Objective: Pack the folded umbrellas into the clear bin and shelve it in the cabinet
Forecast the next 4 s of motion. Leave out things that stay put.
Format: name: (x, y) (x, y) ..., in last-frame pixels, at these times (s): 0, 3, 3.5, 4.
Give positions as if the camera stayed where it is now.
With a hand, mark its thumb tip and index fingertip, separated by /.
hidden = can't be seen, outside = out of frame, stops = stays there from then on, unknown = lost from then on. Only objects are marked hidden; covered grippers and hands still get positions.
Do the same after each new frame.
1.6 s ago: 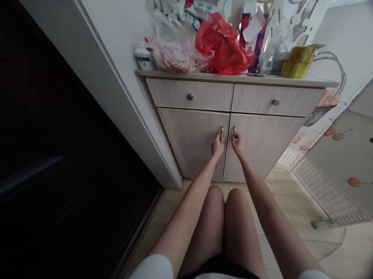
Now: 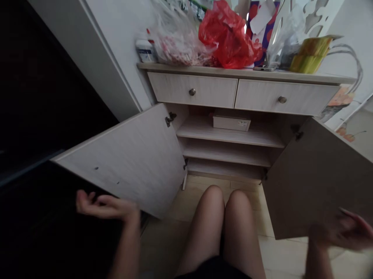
white box: (231, 122) (196, 121) stops
left hand: (189, 157)/(184, 146) (195, 125)/(192, 121) stops

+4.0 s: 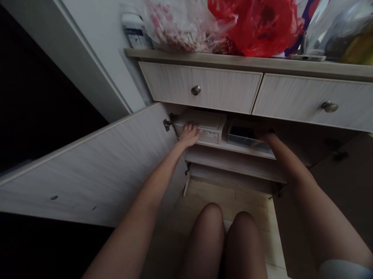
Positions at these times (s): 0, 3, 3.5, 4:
left cabinet door: (105, 177) (122, 180) (169, 182) (200, 161)
right cabinet door: (344, 198) hidden (304, 187) (292, 177)
white box: (202, 127) (182, 178) stops
clear plastic bin: (249, 136) (254, 150) stops
left hand: (200, 130)/(198, 125) (15, 217)/(57, 190) (147, 207)/(154, 197) (231, 161)/(232, 160)

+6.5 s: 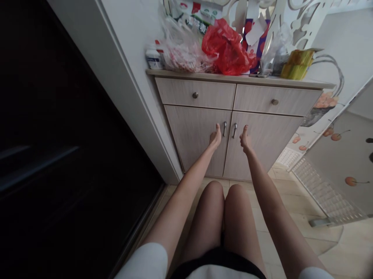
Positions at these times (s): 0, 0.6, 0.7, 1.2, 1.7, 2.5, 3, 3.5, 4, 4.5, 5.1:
left cabinet door: (199, 141) (199, 144) (199, 145) (186, 153) (166, 162) (144, 153) stops
right cabinet door: (263, 146) (264, 146) (264, 149) (271, 157) (290, 170) (312, 173) stops
clear plastic bin: (234, 129) (234, 129) (234, 129) (234, 129) (234, 129) (234, 129) (233, 128) (235, 129) (232, 163) (226, 180) (227, 180)
left hand: (220, 125)/(222, 137) (222, 137)/(223, 139) (220, 141)/(221, 143) (190, 161)/(191, 162) (148, 171)/(146, 171) (99, 177)/(99, 163) (221, 131)/(223, 129) (221, 128)/(221, 131) (210, 172)/(212, 174) (202, 181)/(201, 176) (203, 178)/(205, 182)

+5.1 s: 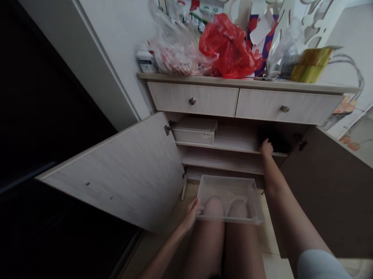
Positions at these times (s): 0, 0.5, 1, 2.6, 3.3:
dark plaid folded umbrella: (264, 138) (255, 150) (230, 193) (229, 189) (229, 189)
right hand: (262, 145)/(266, 141) (265, 160)/(268, 159) (250, 198)/(246, 192) unknown

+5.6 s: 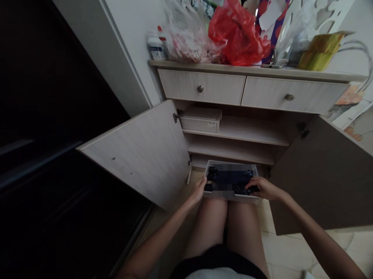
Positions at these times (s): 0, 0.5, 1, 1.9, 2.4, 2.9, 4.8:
white box: (200, 120) (200, 120) (200, 119) (206, 126) (209, 130) (207, 140) (234, 128)
clear plastic bin: (231, 182) (231, 181) (230, 180) (232, 181) (247, 180) (260, 152) hidden

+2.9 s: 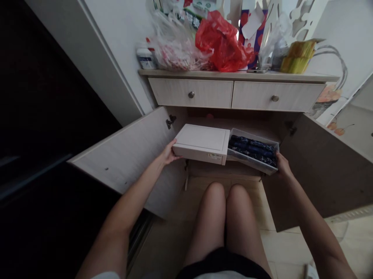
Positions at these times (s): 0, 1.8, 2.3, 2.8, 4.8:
left cabinet door: (137, 157) (137, 157) (137, 157) (137, 157) (170, 163)
white box: (202, 143) (227, 130) (226, 127) (228, 123) (231, 126)
left hand: (177, 140)/(181, 142) (207, 125)/(207, 129) (209, 136)/(209, 134) (212, 127)/(212, 128) (155, 177)/(151, 177)
right hand: (275, 149)/(271, 150) (251, 119)/(242, 123) (245, 136)/(246, 136) (245, 128)/(246, 128) unknown

